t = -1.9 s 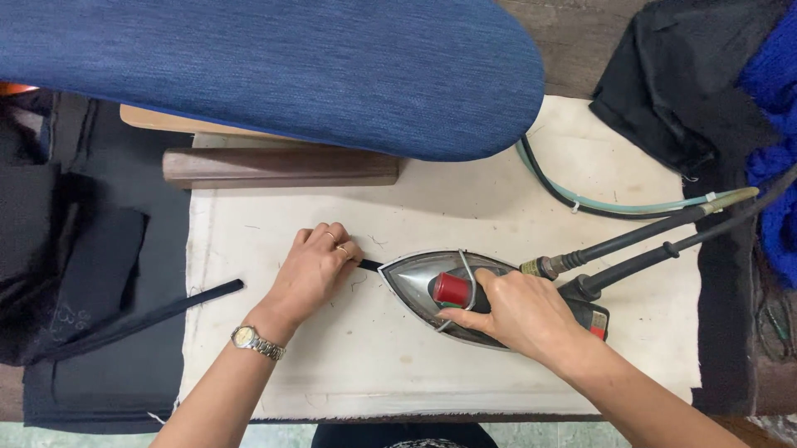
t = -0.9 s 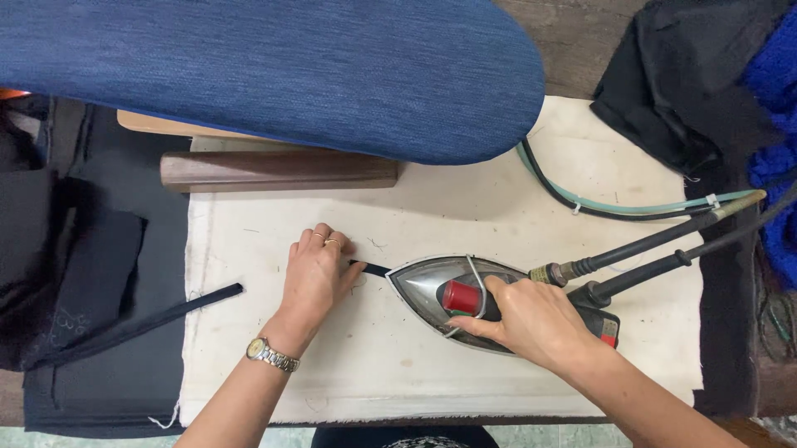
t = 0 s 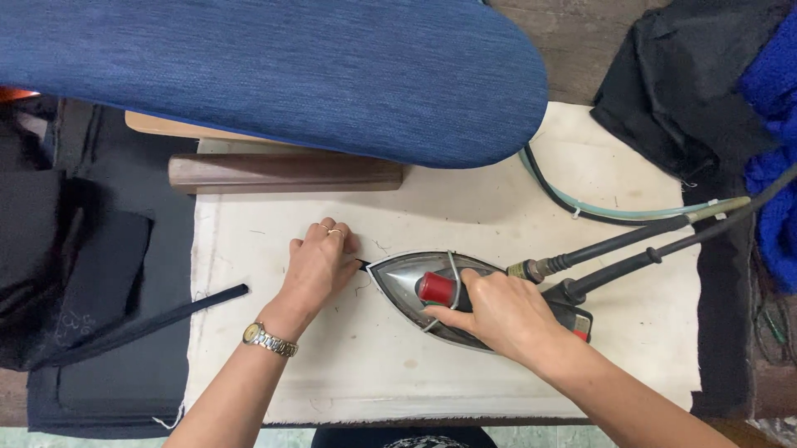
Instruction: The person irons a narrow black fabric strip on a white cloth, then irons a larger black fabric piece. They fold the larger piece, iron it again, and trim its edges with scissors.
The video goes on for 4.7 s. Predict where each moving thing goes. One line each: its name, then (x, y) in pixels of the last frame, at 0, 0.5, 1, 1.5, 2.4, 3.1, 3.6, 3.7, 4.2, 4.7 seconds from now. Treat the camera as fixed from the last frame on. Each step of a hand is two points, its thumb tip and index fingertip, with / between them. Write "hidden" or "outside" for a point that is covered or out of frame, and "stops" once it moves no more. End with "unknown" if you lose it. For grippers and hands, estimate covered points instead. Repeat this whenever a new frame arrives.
steam iron with red button: (471, 300) (438, 303) (460, 314) (472, 316) (542, 328) (672, 347) (721, 341) (725, 342) (715, 348) (644, 335)
dark wooden pressing block: (285, 173) (287, 175) (231, 197) (238, 227) (284, 243) (390, 273) (429, 285) (430, 284) (309, 197) (306, 189)
narrow black fabric strip: (365, 265) hidden hidden hidden hidden hidden hidden hidden (429, 284) (442, 294)
left hand: (352, 271)/(349, 253) (320, 200)/(323, 163) (264, 231)/(281, 188) (266, 263)/(290, 220) (310, 272)/(337, 234) (417, 300)/(441, 261) (450, 312)/(480, 277) (453, 313)/(480, 274) (326, 210)/(347, 186) (413, 290)/(404, 281)
right hand: (434, 313)/(470, 293) (381, 303)/(424, 285) (404, 306)/(443, 286) (418, 312)/(455, 288) (461, 334)/(507, 311) (576, 355)/(612, 336) (647, 314)/(658, 322) (650, 313)/(660, 323) (648, 306)/(661, 318) (647, 243)/(631, 251)

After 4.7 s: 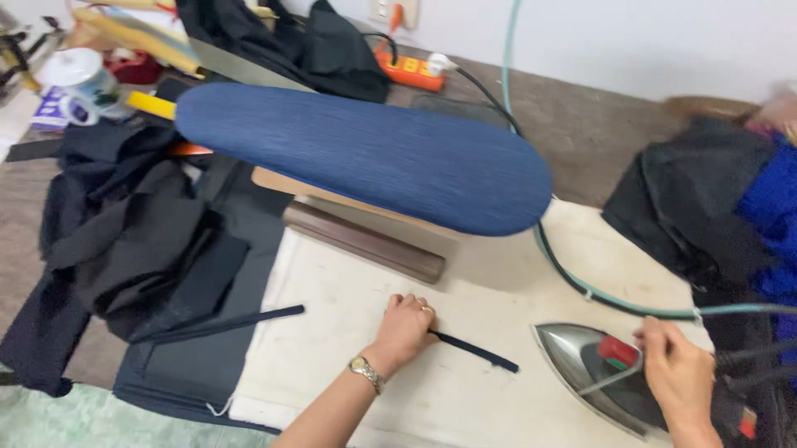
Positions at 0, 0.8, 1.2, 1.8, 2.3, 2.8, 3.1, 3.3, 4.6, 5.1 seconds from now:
dark wooden pressing block: (364, 241) (364, 241) (364, 241) (364, 241) (377, 219) (365, 202) stops
narrow black fabric strip: (461, 345) (240, 322) (224, 314) (224, 314) (224, 339) (197, 350) stops
narrow black fabric strip: (218, 325) (218, 325) (218, 325) (218, 325) (221, 332) (195, 339) stops
blue padded sleeve board: (364, 154) (388, 156) (383, 146) (369, 114) (363, 111) stops
black and navy fabric panel: (205, 280) (205, 280) (205, 280) (205, 280) (205, 280) (213, 279) (264, 212) (343, 215) (492, 279) (479, 264)
crumpled black fabric piece: (139, 255) (139, 255) (149, 234) (152, 217) stops
left hand: (436, 341)/(429, 331) (235, 306)/(222, 292) (130, 254)/(100, 230) (242, 291)/(221, 273) (213, 356)/(207, 343) (220, 299)/(199, 278) (213, 245)/(213, 225) (247, 220)/(258, 197) (392, 239)/(409, 227) (381, 189)/(380, 193)
right hand: (652, 325)/(639, 333) (428, 192)/(399, 210) (406, 164)/(408, 159) (405, 135)/(395, 143) (378, 234)/(378, 204) (240, 259)/(231, 261) (353, 207)/(344, 201) (477, 222)/(472, 213) (596, 257)/(588, 264) (604, 245)/(605, 245)

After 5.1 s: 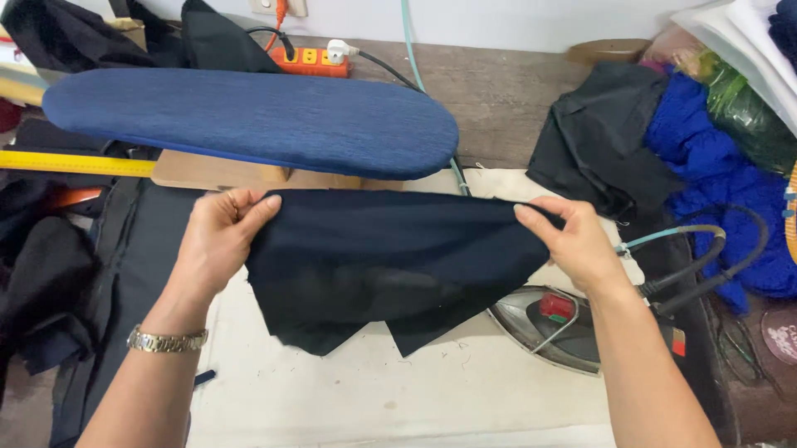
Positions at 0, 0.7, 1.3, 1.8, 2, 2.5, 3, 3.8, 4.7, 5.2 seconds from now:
steam iron with red button: (570, 326) (570, 326) (570, 326) (570, 326) (570, 326) (577, 327) (516, 336) (359, 323) (477, 327) (381, 299)
black and navy fabric panel: (392, 261) (345, 369) (351, 350) (367, 347) (368, 350) (363, 353) stops
left hand: (282, 202)/(284, 205) (107, 371)/(132, 365) (267, 281)/(259, 277) (272, 414)/(255, 392) (265, 413)/(251, 395) (273, 328)/(267, 345) (277, 330)/(266, 345) (244, 331)/(234, 339) (266, 331)/(266, 317) (245, 336)/(241, 325)
right hand: (517, 211)/(518, 210) (571, 267)/(560, 265) (451, 283)/(458, 272) (473, 425)/(504, 433) (492, 419)/(504, 428) (552, 325)/(561, 325) (481, 341)/(505, 328) (283, 334)/(337, 324) (429, 336)/(461, 328) (320, 293)/(364, 300)

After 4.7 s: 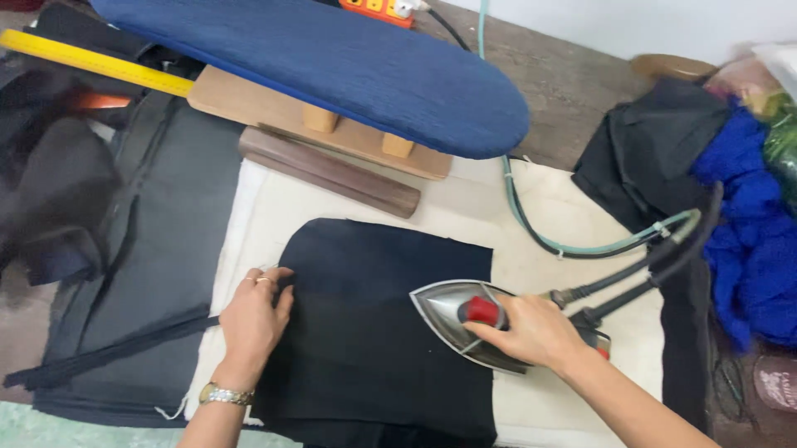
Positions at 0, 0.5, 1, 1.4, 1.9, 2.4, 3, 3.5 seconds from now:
steam iron with red button: (502, 326) (410, 280) (470, 274) (609, 343) (492, 343) (389, 368) (629, 370) (629, 366)
black and navy fabric panel: (380, 330) (380, 330) (380, 330) (389, 346) (382, 362) (370, 372) (389, 352) (388, 332)
left hand: (289, 290)/(290, 276) (269, 292)/(266, 280) (271, 334)/(257, 326) (271, 344)/(251, 346) (275, 374)/(258, 383) (217, 362)/(210, 369) (306, 246)/(294, 229) (320, 226)/(312, 214)
right hand: (468, 329)/(498, 326) (364, 264)/(403, 279) (434, 245)/(466, 262) (598, 315)/(619, 344) (460, 337)/(489, 345) (337, 425)/(379, 389) (642, 335)/(670, 336) (488, 246)/(487, 239)

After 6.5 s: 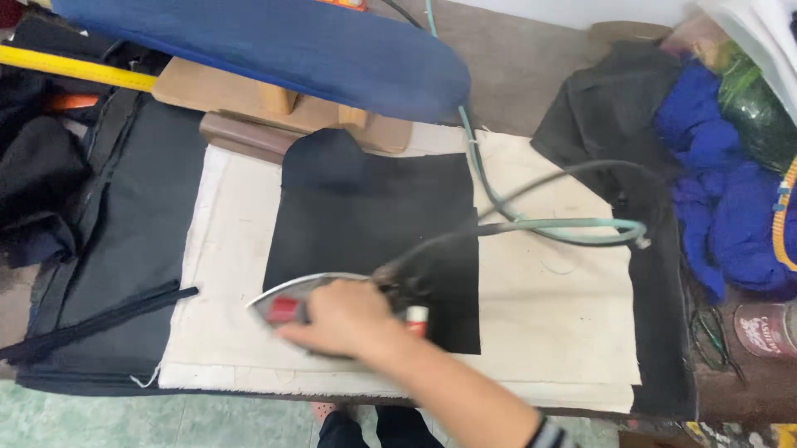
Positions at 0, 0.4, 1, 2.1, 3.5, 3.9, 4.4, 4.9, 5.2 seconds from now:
steam iron with red button: (339, 316) (445, 329) (601, 302) stops
black and navy fabric panel: (374, 246) (374, 246) (369, 250) (382, 285) (367, 291) (370, 287) stops
right hand: (279, 334)/(325, 329) (403, 345)/(445, 333) (553, 197)/(554, 195) (477, 307)/(477, 306) (459, 325)/(460, 329) (458, 322)/(475, 320) (462, 321)/(480, 338) (473, 272)/(484, 273) (473, 254)/(481, 254)

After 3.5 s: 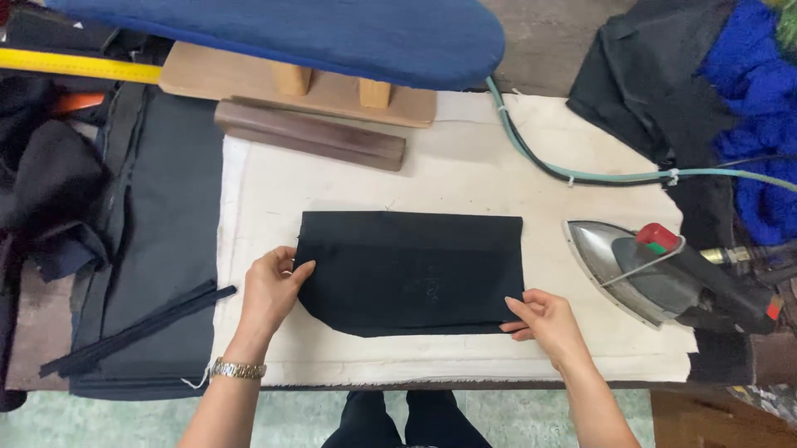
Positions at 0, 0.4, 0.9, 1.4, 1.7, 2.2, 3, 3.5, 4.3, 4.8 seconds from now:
left hand: (310, 269)/(303, 261) (312, 269)/(305, 279) (317, 283)/(307, 293) (323, 244)/(304, 247) (325, 233)/(308, 241) (322, 243)/(308, 248) (317, 252)/(303, 262) (322, 277)/(305, 286) (324, 304)/(304, 314) (324, 306)/(302, 315)
right hand: (508, 301)/(509, 305) (508, 299)/(522, 295) (512, 297)/(533, 313) (517, 245)/(528, 245) (515, 226)/(523, 225) (516, 248)/(526, 250) (521, 278)/(533, 287) (532, 283)/(530, 296) (528, 307)/(530, 308) (536, 297)/(528, 311)

